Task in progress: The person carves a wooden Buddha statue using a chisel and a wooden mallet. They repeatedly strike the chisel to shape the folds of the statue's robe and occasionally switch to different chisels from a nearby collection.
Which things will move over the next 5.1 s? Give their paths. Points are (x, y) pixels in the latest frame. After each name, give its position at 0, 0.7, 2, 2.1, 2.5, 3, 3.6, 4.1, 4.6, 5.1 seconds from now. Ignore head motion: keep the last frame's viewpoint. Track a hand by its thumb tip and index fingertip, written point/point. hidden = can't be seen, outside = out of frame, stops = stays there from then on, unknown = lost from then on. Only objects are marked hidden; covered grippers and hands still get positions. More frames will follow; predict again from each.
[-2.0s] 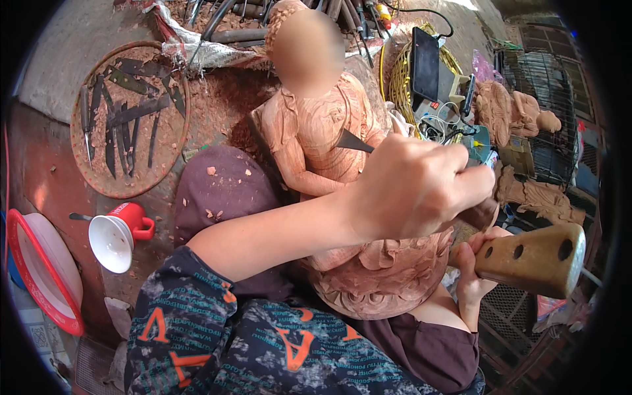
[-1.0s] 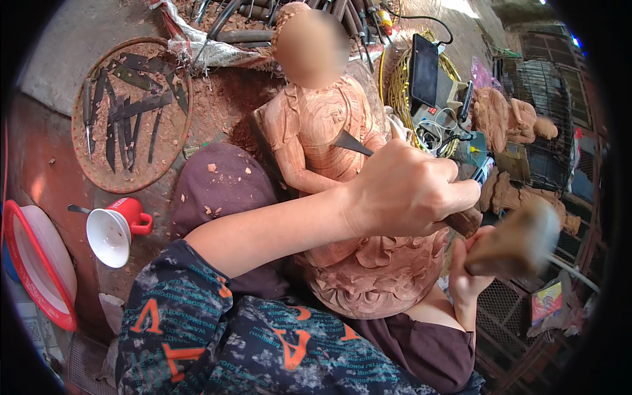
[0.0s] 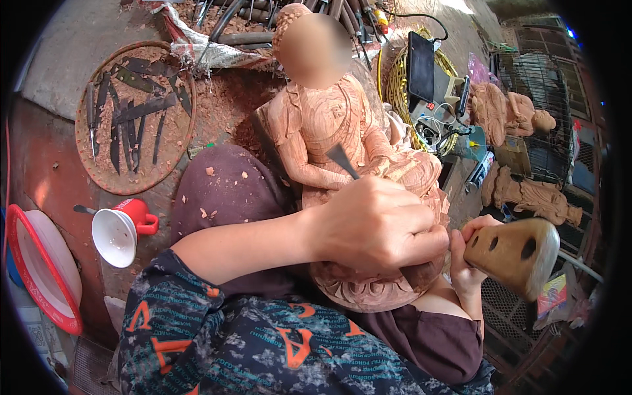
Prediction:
long flat wooden mallet: (506, 253) (502, 273) (461, 269) (487, 256) (488, 243) (480, 253) (479, 287) (424, 291) (421, 286) (381, 305)
wide flared chisel with wooden handle: (380, 207) (384, 197) (385, 214) (408, 200) (365, 209) (364, 202) (343, 210) (306, 217) (288, 206) (281, 185)
left hand: (420, 249)/(419, 238) (427, 239)/(418, 229) (412, 250)/(418, 242) (427, 242)/(451, 234) (407, 254)/(401, 242) (397, 250)/(397, 240) (382, 265)/(362, 247) (334, 241)/(321, 235) (318, 205)/(304, 190) (308, 191)/(258, 172)
right hand: (457, 235)/(467, 235) (452, 239)/(474, 231) (442, 247)/(463, 232) (449, 238)/(459, 237) (439, 242)/(453, 241) (434, 241)/(450, 239) (437, 257)/(464, 243) (427, 281)/(433, 276) (425, 273)/(435, 264) (390, 290)/(393, 280)

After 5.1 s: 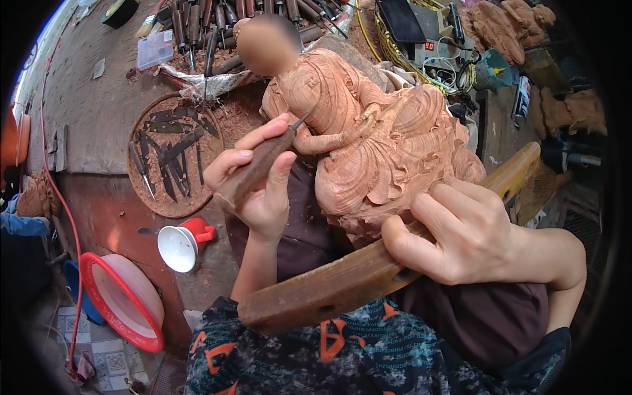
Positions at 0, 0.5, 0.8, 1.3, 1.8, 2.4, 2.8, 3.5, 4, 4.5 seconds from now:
long flat wooden mallet: (405, 255) (399, 263) (397, 262) (396, 262) (397, 260) (398, 218) (397, 252) (399, 254) (398, 255) (383, 339)
wide flared chisel with wooden handle: (265, 158) (264, 160) (264, 160) (262, 159) (277, 163) (294, 160) (286, 186) (294, 187) (295, 187) (287, 184)
left hand: (292, 156)/(243, 153) (288, 160)/(239, 158) (289, 159)/(240, 154) (281, 158)/(237, 155) (305, 162)/(259, 158) (327, 157)/(287, 149) (311, 191)/(287, 189) (324, 188)/(306, 183) (323, 188)/(303, 186) (313, 181)/(297, 178)
right hand: (415, 236)/(409, 223) (414, 247)/(403, 223) (414, 247)/(402, 222) (413, 248)/(402, 221) (433, 228)/(422, 181) (443, 202)/(434, 164) (421, 216)/(410, 207) (427, 210)/(412, 204) (425, 214)/(412, 203) (415, 218)/(377, 219)

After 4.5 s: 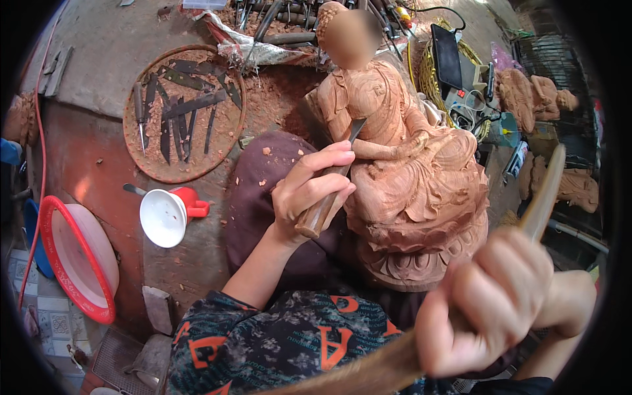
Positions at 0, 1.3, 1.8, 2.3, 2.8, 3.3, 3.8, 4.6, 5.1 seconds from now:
long flat wooden mallet: (434, 341) (387, 338) (402, 284) (412, 304) (411, 310) (440, 273) (452, 244) (512, 170) (519, 174)
wide flared chisel with wooden handle: (331, 180) (330, 182) (325, 179) (341, 191) (335, 180) (345, 174) (339, 169) (463, 154) (451, 142)
left hand: (355, 185)/(348, 178) (346, 184)/(344, 178) (343, 178)/(340, 173) (363, 191)/(355, 183) (356, 182)/(347, 173) (366, 172)/(365, 161) (356, 171)/(351, 159) (490, 190)/(494, 182) (494, 175)/(490, 161)
right hand: (470, 242)/(454, 237) (419, 297)/(392, 294) (434, 244)/(418, 241) (444, 278)/(435, 266) (447, 278)/(437, 268) (483, 246)/(481, 230) (470, 227)/(474, 217) (482, 206)/(500, 180) (484, 208)/(498, 191)

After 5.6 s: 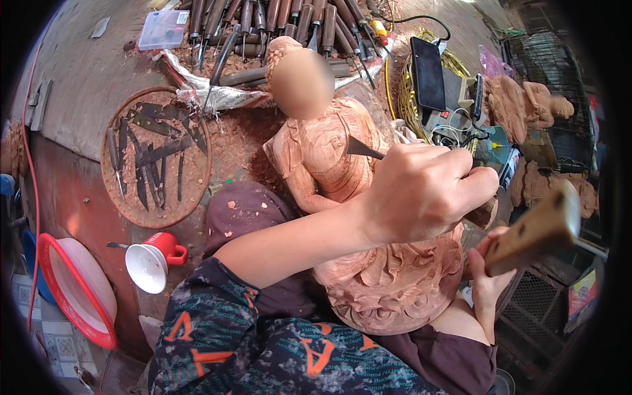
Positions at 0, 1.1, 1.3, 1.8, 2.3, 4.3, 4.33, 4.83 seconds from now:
long flat wooden mallet: (528, 235) (510, 225) (516, 223) (521, 231) (519, 304) (457, 227) (461, 227) (467, 221)
wide flared chisel with wooden handle: (420, 178) (409, 200) (409, 206) (406, 197) (410, 195) hidden hidden hidden
left hand: (478, 197)/(469, 187) (460, 221)/(460, 209) (454, 236)/(458, 225) (450, 230)/(456, 213) (459, 222)/(455, 205) (245, 80)/(236, 64) (249, 82)/(238, 65) (245, 82)/(234, 70)
right hand: (470, 249)/(490, 236) (464, 250)/(481, 231) (462, 248)/(481, 237) (463, 249)/(486, 236) (477, 255)/(491, 255) (434, 264)/(467, 220) (434, 261)/(467, 222) (441, 252)/(469, 224)

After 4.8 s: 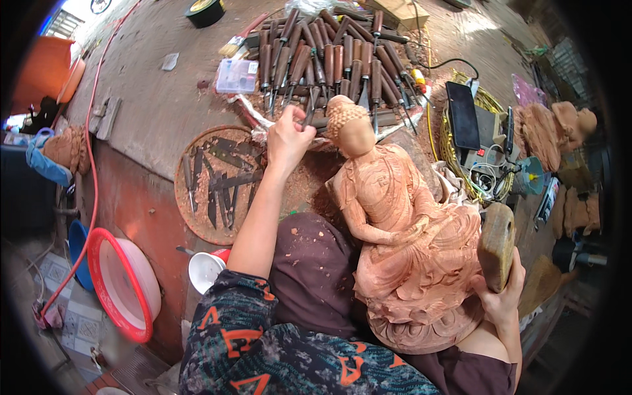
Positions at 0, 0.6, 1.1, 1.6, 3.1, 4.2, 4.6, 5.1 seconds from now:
long flat wooden mallet: (496, 250) (500, 250) (484, 251) (483, 249) (483, 235) stops
left hand: (310, 128)/(300, 117) (323, 120)/(318, 115) (313, 133)/(314, 125) (336, 139)/(327, 133) (376, 61)/(377, 60) (250, 80)/(249, 85) (266, 76)/(260, 73) (263, 64)/(258, 60)
right hand: (472, 279)/(498, 252) (472, 279)/(500, 253) (464, 290)/(492, 249) (464, 284)/(490, 254) (466, 281)/(489, 242) stops

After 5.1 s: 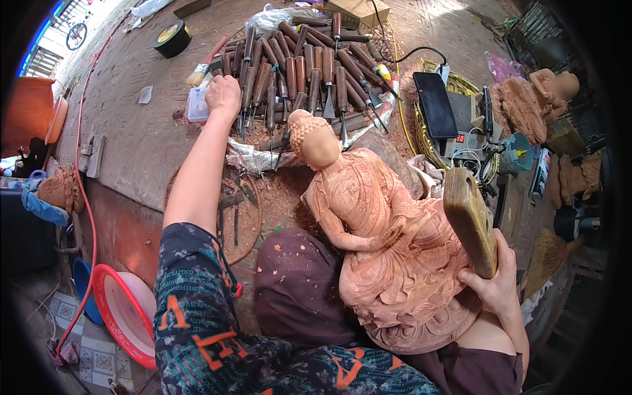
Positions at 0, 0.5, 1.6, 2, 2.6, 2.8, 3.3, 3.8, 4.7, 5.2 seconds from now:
long flat wooden mallet: (471, 223) (472, 224) (470, 224) (469, 224) (470, 219) (471, 219) (476, 220) (470, 311) (477, 329) (471, 311)
narrow gouge with wooden handle: hidden hidden hidden (226, 82) (316, 181) (398, 258) (370, 254) (367, 252) (366, 250) (371, 245)
left hand: (231, 87)/(226, 84) (231, 86)/(223, 83) (236, 83)/(235, 81) (228, 84)/(227, 82) (351, 195)/(348, 156) (415, 305)/(423, 293) (400, 292)/(399, 280) (403, 294)/(396, 278) (408, 289)/(401, 272) (411, 285)/(404, 266)
right hand: (456, 276)/(479, 235) (458, 276)/(480, 238) (456, 277)/(481, 238) (455, 276)/(476, 235) (456, 275)/(479, 235) (456, 275)/(478, 234) (458, 277)/(481, 238) (492, 263)/(494, 264) (501, 261)/(497, 275) (501, 260)/(500, 269)

